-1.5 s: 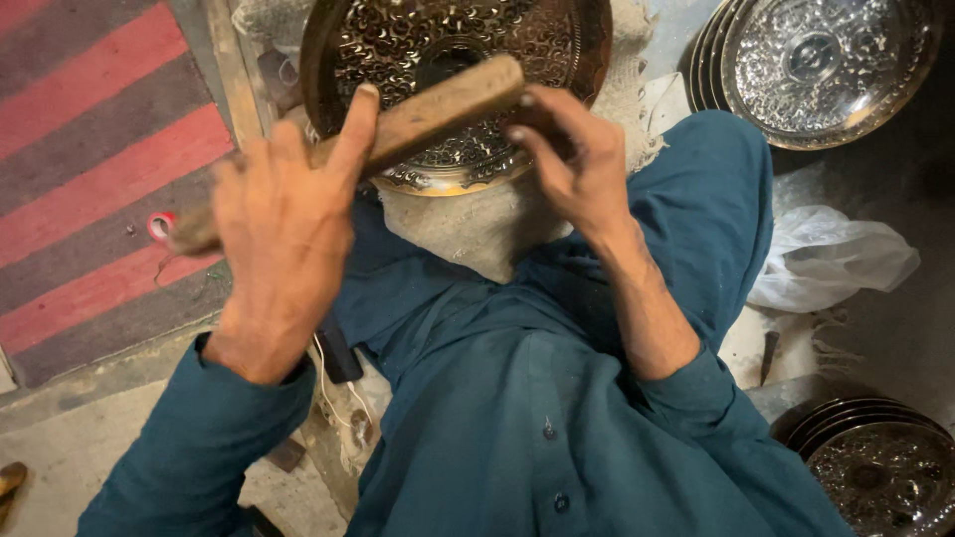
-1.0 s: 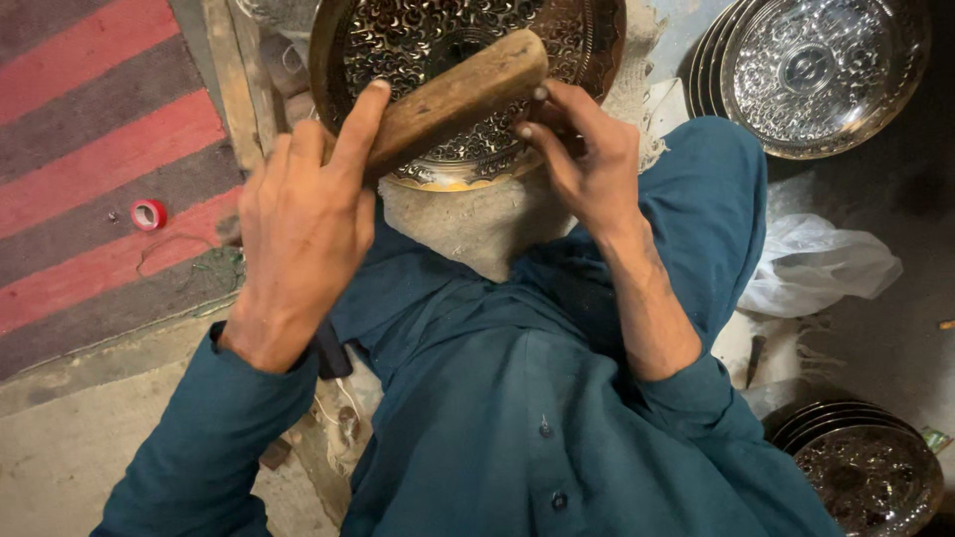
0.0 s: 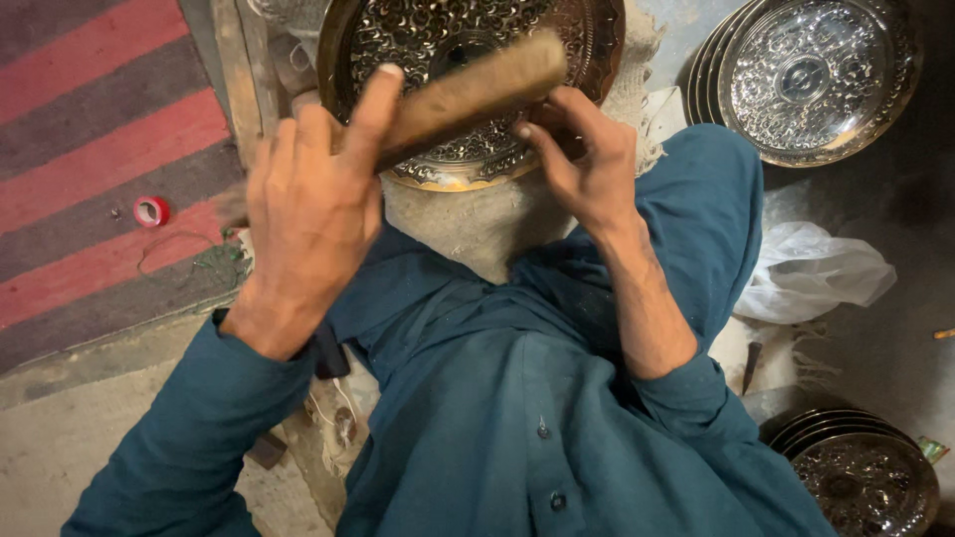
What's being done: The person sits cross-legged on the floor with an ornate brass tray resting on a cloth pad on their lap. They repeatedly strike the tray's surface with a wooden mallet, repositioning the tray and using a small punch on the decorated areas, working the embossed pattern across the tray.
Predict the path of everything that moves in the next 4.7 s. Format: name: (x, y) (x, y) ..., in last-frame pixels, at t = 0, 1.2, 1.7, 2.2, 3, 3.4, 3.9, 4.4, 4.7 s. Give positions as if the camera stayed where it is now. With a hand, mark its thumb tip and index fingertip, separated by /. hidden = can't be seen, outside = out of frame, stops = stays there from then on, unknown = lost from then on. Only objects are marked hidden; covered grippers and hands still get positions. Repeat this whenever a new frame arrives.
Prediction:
wooden stick mallet: (391, 131) (398, 112) (394, 127) (399, 115) (398, 130) (385, 133) (406, 117) (369, 135) (392, 101)
left hand: (359, 164)/(384, 79) (347, 163)/(375, 70) (351, 189)/(369, 92) (371, 176)/(375, 72) (367, 159)/(391, 76) (358, 163)/(389, 76) (352, 157)/(387, 78) (344, 160)/(378, 69) (355, 173)/(359, 69)
right hand: (529, 127)/(538, 93) (533, 122)/(541, 88) (540, 118)/(549, 75) (539, 121)/(550, 80) (533, 120)/(544, 94) (534, 122)/(542, 91) (536, 123)/(540, 84) stops

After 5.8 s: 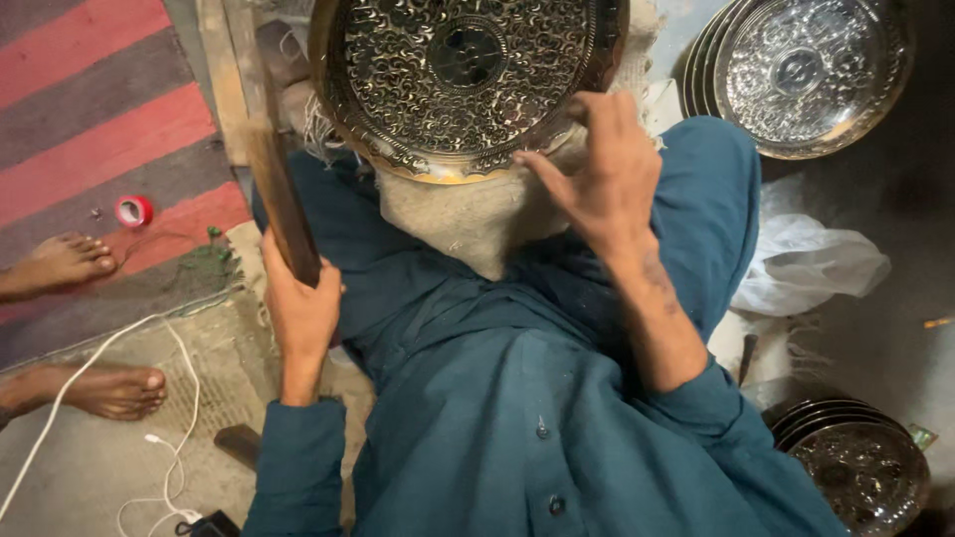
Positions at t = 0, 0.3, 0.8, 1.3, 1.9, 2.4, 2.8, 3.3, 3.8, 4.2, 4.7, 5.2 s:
wooden stick mallet: (272, 179) (310, 204) (327, 209) (337, 219) (340, 219) (310, 224) (306, 240) (425, 335) (425, 335) (425, 335) (424, 335) (352, 170)
small metal punch: (571, 116) (689, 106) (669, 129) (657, 175) (740, 233) (733, 163) (701, 117) (712, 134) (673, 124) (553, 124) (536, 108) (536, 105)
left hand: (328, 261)/(283, 215) (345, 253)/(304, 207) (355, 246)/(315, 199) (363, 244)/(324, 194) (364, 244)/(330, 199) (344, 235)/(323, 212) (314, 252)/(313, 236) (378, 283)/(374, 273) (323, 64)/(315, 7) (365, 242)/(363, 239) (414, 355)/(423, 320) (369, 232)/(344, 172)
right hand: (541, 148)/(582, 114) (625, 98)/(647, 69) (644, 100)/(648, 123) (639, 146)/(654, 118) (696, 221)/(733, 189) (689, 142)/(725, 137) (691, 99)/(697, 103) (697, 126)/(708, 125) (667, 128)/(665, 113) (539, 143)/(552, 101) (530, 125)/(540, 80) (528, 123)/(539, 81)

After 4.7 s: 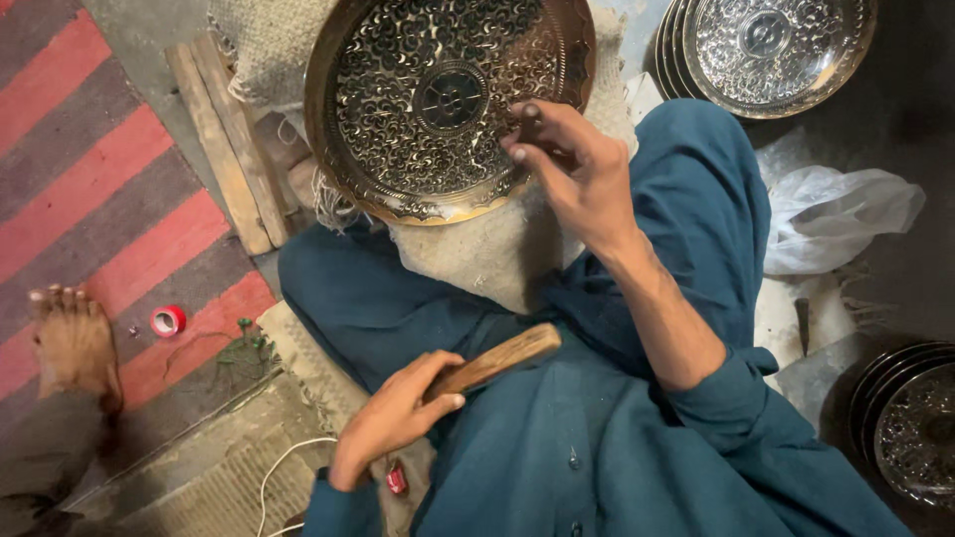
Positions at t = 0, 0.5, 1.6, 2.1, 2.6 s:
wooden stick mallet: (466, 376) (365, 229) (379, 162) (402, 140) (376, 165)
left hand: (460, 399)/(461, 362) (391, 287)/(357, 235) (357, 196)/(400, 91) (349, 181)/(399, 90) (347, 191)/(396, 89)

